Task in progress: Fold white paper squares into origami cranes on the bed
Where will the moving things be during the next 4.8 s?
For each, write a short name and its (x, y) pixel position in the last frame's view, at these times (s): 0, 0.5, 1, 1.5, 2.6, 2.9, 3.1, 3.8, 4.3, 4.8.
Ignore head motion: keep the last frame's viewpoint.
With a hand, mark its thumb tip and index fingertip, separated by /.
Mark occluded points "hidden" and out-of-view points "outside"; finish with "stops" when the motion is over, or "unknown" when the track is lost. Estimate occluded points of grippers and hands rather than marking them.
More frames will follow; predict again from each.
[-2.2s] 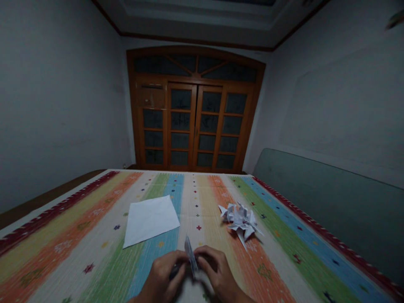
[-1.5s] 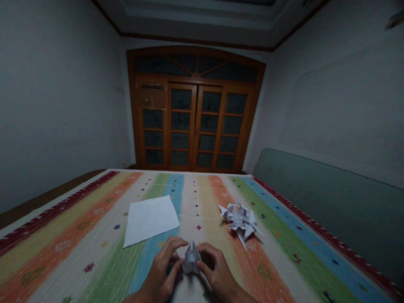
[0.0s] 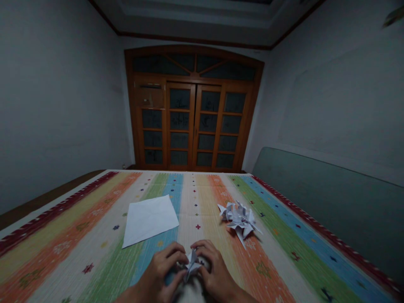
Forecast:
left hand: (183, 270)/(188, 270) (181, 263)/(187, 268) (184, 266)/(189, 259) (186, 270)/(190, 252) (184, 277)/(188, 264) (184, 277)/(188, 270) (184, 274)/(189, 268) (182, 277)/(191, 267) (182, 277)/(191, 267) (182, 268)/(187, 254)
right hand: (197, 266)/(192, 264) (194, 264)/(192, 264) (197, 267)/(191, 261) (195, 268)/(189, 253) (203, 268)/(195, 265) (200, 268)/(193, 271) (196, 269)/(190, 265) (198, 264)/(195, 265) (193, 264)/(192, 260) (192, 264)/(191, 244)

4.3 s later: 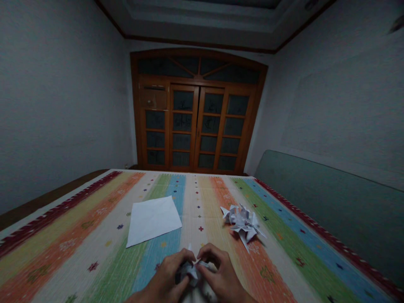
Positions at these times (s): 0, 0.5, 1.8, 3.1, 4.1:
white origami crane: (193, 268) (192, 262) (268, 226) (268, 230) (268, 230)
white paper square: (153, 220) (153, 220) (153, 220) (159, 219) (187, 252)
left hand: (185, 279)/(195, 269) (186, 270)/(191, 256) (189, 259)/(189, 266) (164, 235)/(166, 236) (191, 280)/(195, 244)
right hand: (196, 266)/(196, 262) (196, 266)/(195, 245) (270, 226)/(269, 226) (245, 258)/(241, 264) (198, 272)/(190, 244)

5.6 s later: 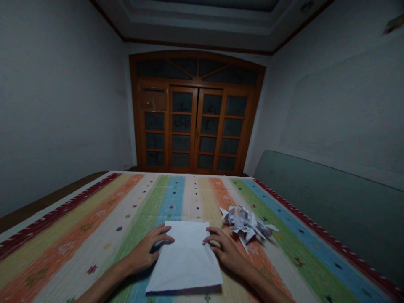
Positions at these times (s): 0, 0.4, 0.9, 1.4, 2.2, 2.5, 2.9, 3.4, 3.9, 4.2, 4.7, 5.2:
white paper square: (186, 255) (187, 256) (188, 239) (187, 241) (187, 242) (187, 242) (190, 248) (194, 249) (194, 248) (194, 249) (195, 252) (196, 245)
left hand: (161, 252)/(172, 242) (165, 247)/(173, 244) (169, 245)/(168, 246) (164, 249)/(163, 240) (171, 258)/(178, 242) (175, 253)/(178, 252) (184, 265)/(182, 267) (178, 253)/(185, 239) (183, 275)/(194, 252) (185, 283)/(193, 249) (178, 267)/(187, 244) (185, 263)/(189, 257)
right hand: (214, 249)/(203, 244) (209, 253)/(202, 247) (207, 244)/(209, 252) (210, 251)/(209, 225) (204, 261)/(198, 246) (205, 258)/(199, 249) (201, 274)/(197, 260) (199, 276)/(191, 269) (198, 275)/(188, 269) (197, 276)/(192, 247) (202, 278)/(200, 241) (206, 249)/(203, 254)

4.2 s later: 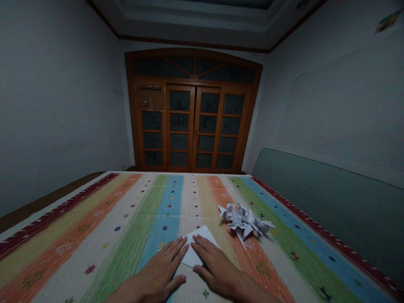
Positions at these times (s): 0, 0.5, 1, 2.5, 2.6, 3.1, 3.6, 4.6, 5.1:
white paper square: (193, 247) (193, 249) (194, 242) (187, 262) (187, 263) (189, 263) (190, 260) (189, 256) (186, 257)
left hand: (184, 280)/(192, 247) (177, 264)/(186, 242) (183, 261)/(187, 254) (185, 281)/(188, 242) (185, 281)/(188, 242) (186, 280)/(191, 244) (184, 269)/(191, 248) (185, 273)/(191, 255) (183, 259)/(186, 241)
right hand: (196, 273)/(191, 245) (201, 274)/(199, 238) (204, 246)/(202, 251) (194, 286)/(191, 250) (193, 297)/(188, 253) (191, 290)/(190, 246) (195, 279)/(191, 251) (194, 278)/(188, 271) (200, 261)/(191, 255)

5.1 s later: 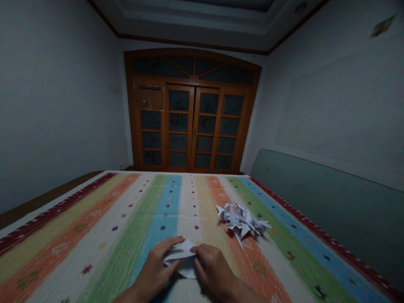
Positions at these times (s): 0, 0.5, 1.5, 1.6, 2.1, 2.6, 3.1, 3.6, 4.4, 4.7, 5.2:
white paper square: (184, 257) (188, 266) (185, 270) (185, 272) (187, 275) (188, 268) (188, 266) (188, 269) stops
left hand: (180, 259)/(183, 241) (175, 268)/(183, 236) (174, 272)/(187, 247) (175, 286)/(186, 247) (175, 263)/(186, 260) (176, 256)/(181, 242) (176, 253)/(173, 255) (179, 258)/(185, 259) (181, 264)/(185, 257) (180, 261)/(181, 258) (182, 261)/(184, 255)
right hand: (197, 261)/(189, 255) (199, 254)/(193, 240) (202, 280)/(187, 269) (201, 280)/(187, 271) (201, 268)/(191, 263) (195, 256)/(190, 243) (201, 261)/(193, 242) (197, 267)/(191, 242) (194, 263)/(189, 241) (199, 265)/(189, 244) (198, 264)/(189, 245)

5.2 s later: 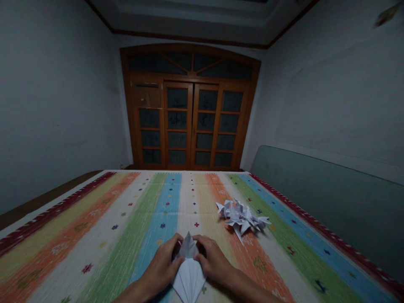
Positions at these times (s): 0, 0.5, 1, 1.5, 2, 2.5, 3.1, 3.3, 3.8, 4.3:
left hand: (183, 258)/(185, 252) (183, 257)/(184, 261) (183, 257)/(182, 261) (176, 264)/(180, 267) (174, 273)/(187, 268) (169, 269)/(182, 267) (171, 272)/(186, 266) (171, 274)/(190, 267) (174, 302)/(190, 263) (183, 294)/(191, 284)
right hand: (198, 260)/(190, 242) (198, 259)/(190, 247) (195, 263)/(193, 260) (198, 268)/(188, 265) (200, 280)/(191, 273) (199, 282)/(186, 271) (192, 299)/(183, 280) outside/(185, 284) (186, 293)/(186, 286) (188, 299)/(195, 301)

